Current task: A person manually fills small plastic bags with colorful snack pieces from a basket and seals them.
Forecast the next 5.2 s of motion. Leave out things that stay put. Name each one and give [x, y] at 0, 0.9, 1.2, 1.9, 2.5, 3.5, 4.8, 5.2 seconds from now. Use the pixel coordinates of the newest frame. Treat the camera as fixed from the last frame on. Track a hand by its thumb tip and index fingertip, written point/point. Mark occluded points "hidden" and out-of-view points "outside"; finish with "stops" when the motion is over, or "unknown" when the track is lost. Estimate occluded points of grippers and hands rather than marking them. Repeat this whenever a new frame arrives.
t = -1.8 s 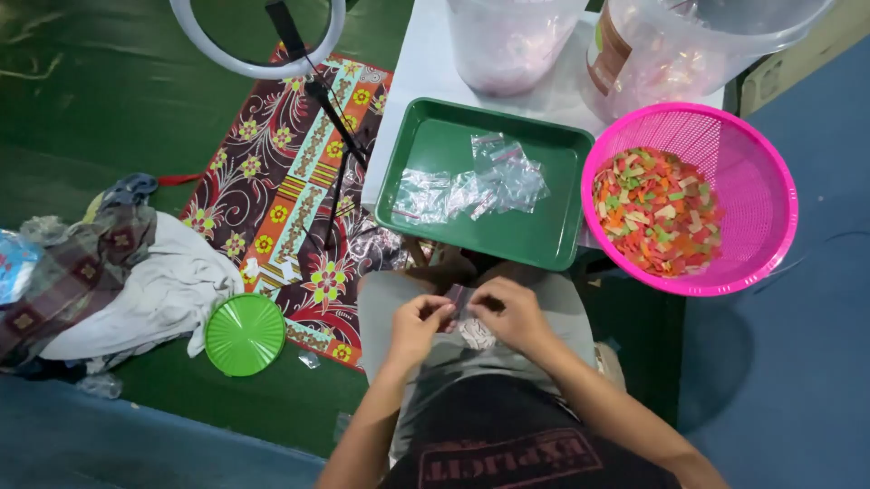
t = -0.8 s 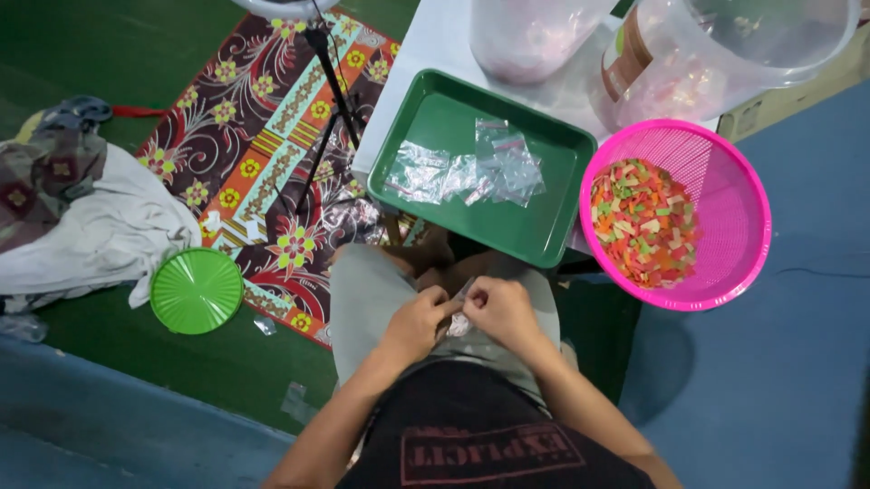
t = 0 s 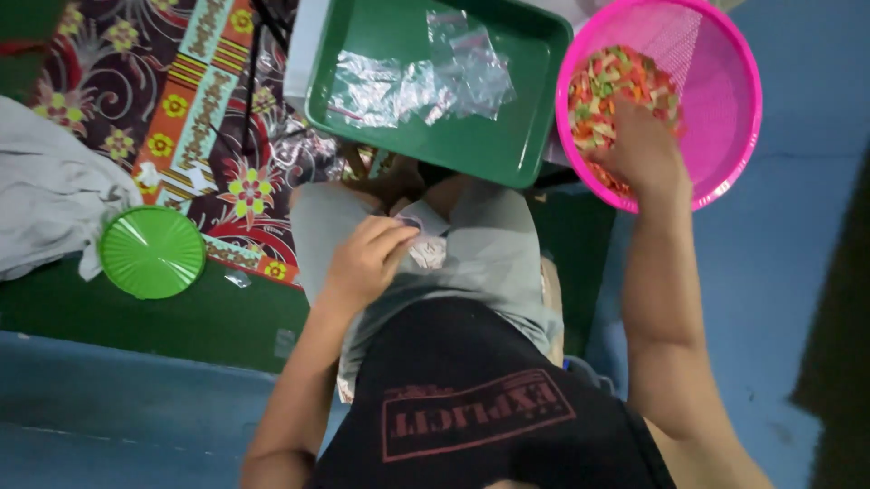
small clear zip bag: [420, 221] [431, 169] [429, 141] [420, 136] [447, 145] [458, 164] [440, 219] [421, 223]
green snack piece: hidden hidden hidden hidden [477, 140] [465, 165] hidden hidden
left hand: [410, 238]/[419, 232] [424, 187]/[426, 176] [423, 155]/[425, 148] [423, 156]/[423, 147] [438, 162]/[434, 135] [430, 182]/[443, 179] [432, 224]/[435, 218] [413, 228]/[417, 228]
right hand: [592, 155]/[616, 110] [617, 130]/[625, 104] [614, 131]/[619, 119] [610, 137]/[618, 122] [481, 154]/[479, 137] [460, 193]/[461, 183] [445, 219]/[448, 215] [427, 228]/[428, 230]

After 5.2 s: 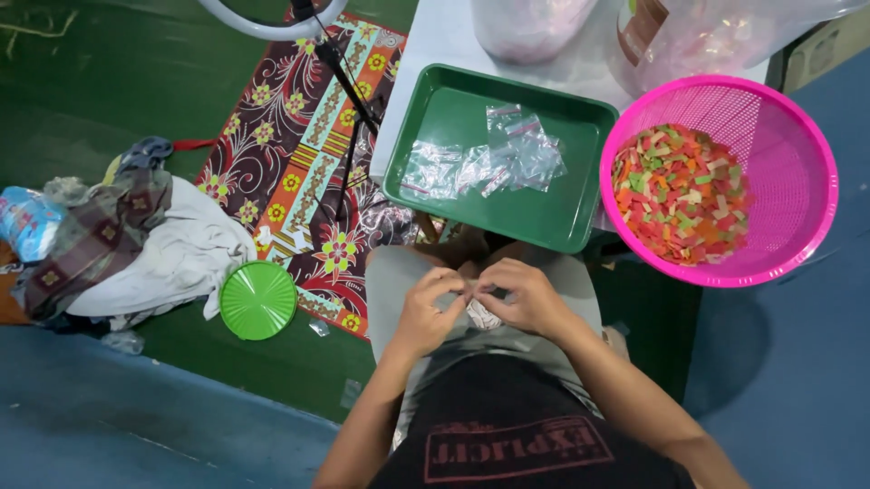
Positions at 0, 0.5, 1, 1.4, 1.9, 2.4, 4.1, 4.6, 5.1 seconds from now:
small clear zip bag: [473, 288] [505, 269] hidden hidden hidden hidden hidden hidden hidden
small clear zip bag: hidden hidden hidden hidden [544, 173] [535, 214] hidden hidden hidden
left hand: [466, 292]/[469, 292] [484, 296]/[476, 272] [474, 311]/[476, 295] [466, 315]/[468, 298] [477, 320]/[480, 304] [470, 318]/[472, 303] [485, 286]/[481, 275] [499, 273]/[465, 280] [505, 288]/[496, 277]
right hand: [478, 293]/[479, 294] [530, 262]/[529, 260] unknown

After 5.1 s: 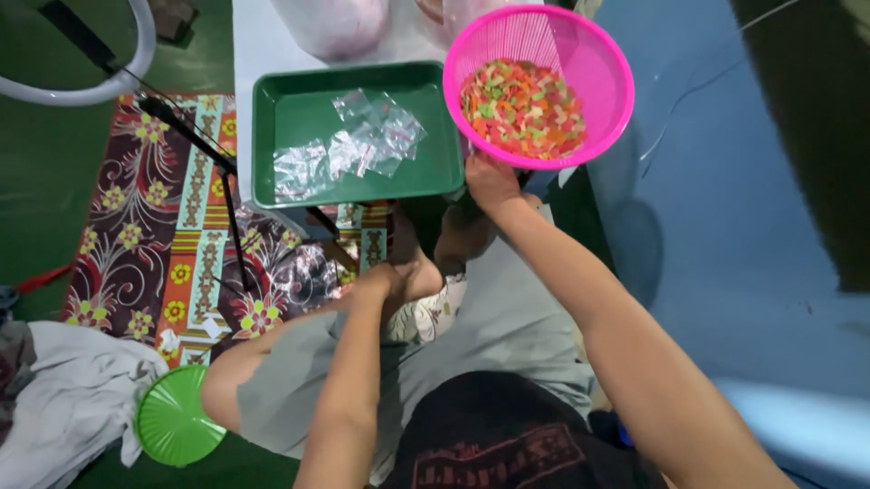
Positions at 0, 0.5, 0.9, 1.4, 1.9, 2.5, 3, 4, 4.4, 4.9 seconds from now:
small clear zip bag: hidden hidden hidden hidden hidden [360, 319] [363, 306] [363, 292] [370, 308] [326, 267]
left hand: [410, 279]/[403, 274] [453, 289]/[432, 286] [438, 299]/[432, 288] [427, 303]/[424, 291] [417, 276]/[409, 278] [375, 322]/[367, 302] [373, 313]/[361, 307] [358, 297]/[355, 295] [354, 307]/[354, 308] [322, 284]/[321, 277]
right hand: [475, 163]/[471, 157] [476, 180]/[471, 168] [486, 178]/[475, 166] [484, 180]/[477, 173] [495, 184]/[489, 173] [364, 306]/[355, 292] [377, 288]/[377, 267] [366, 288]/[367, 282] [383, 293]/[382, 296] [463, 129]/[460, 111]

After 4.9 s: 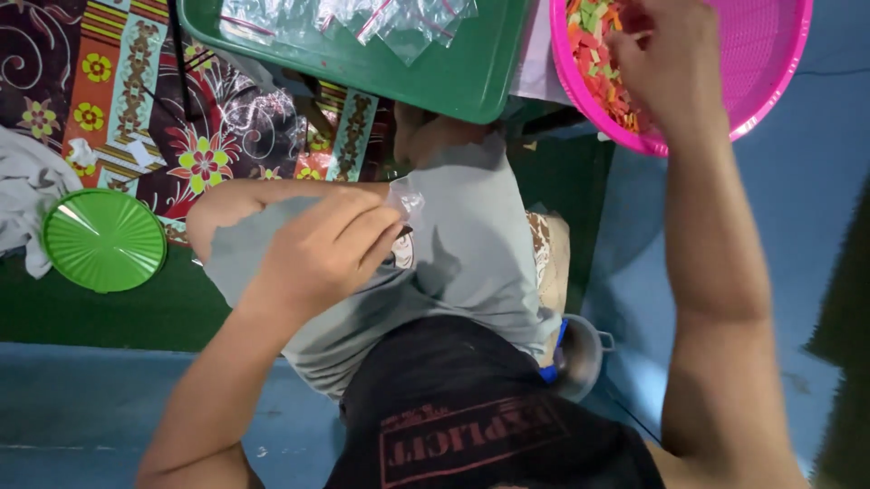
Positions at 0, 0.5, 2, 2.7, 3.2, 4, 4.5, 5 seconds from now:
small clear zip bag: [405, 200] [391, 188] [424, 172] [411, 204] [420, 213] hidden hidden hidden
left hand: [393, 220]/[397, 214] [377, 212]/[379, 208] [405, 191]/[414, 171] [400, 219]/[408, 193] [411, 228]/[410, 219] [345, 222]/[329, 195] [354, 218]/[331, 192] [349, 214]/[329, 188]
right hand: [612, 37]/[623, 7] [616, 33]/[615, 17] [420, 200]/[443, 154] [431, 212]/[430, 207] [442, 212]/[438, 209] [383, 26]/outside [461, 67]/[455, 41] outside

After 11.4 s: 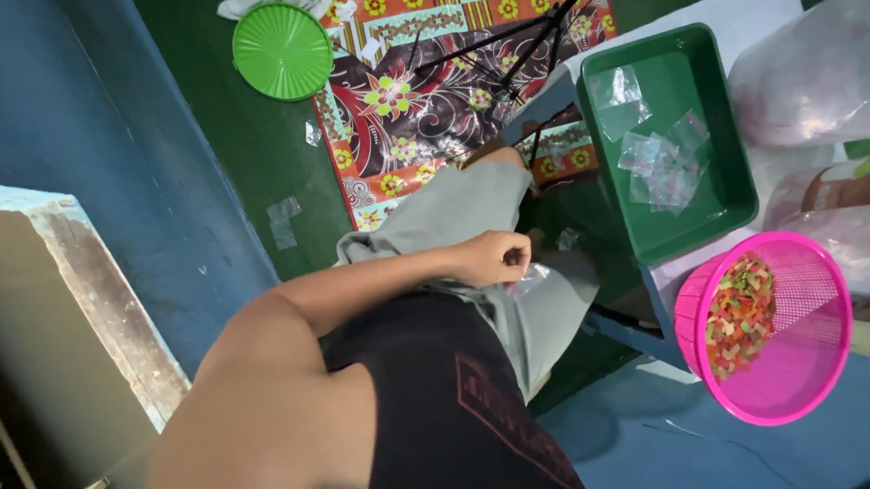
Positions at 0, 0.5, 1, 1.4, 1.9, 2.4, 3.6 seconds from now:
small clear zip bag: [527, 280] [530, 282] [559, 303] [534, 288] [539, 275] [523, 276] [551, 257]
left hand: [521, 274]/[517, 276] [525, 267]/[528, 267] [531, 298]/[547, 284] [518, 294]/[540, 285] [513, 259]/[523, 256] [515, 288]/[520, 276] [537, 249]/[554, 250]

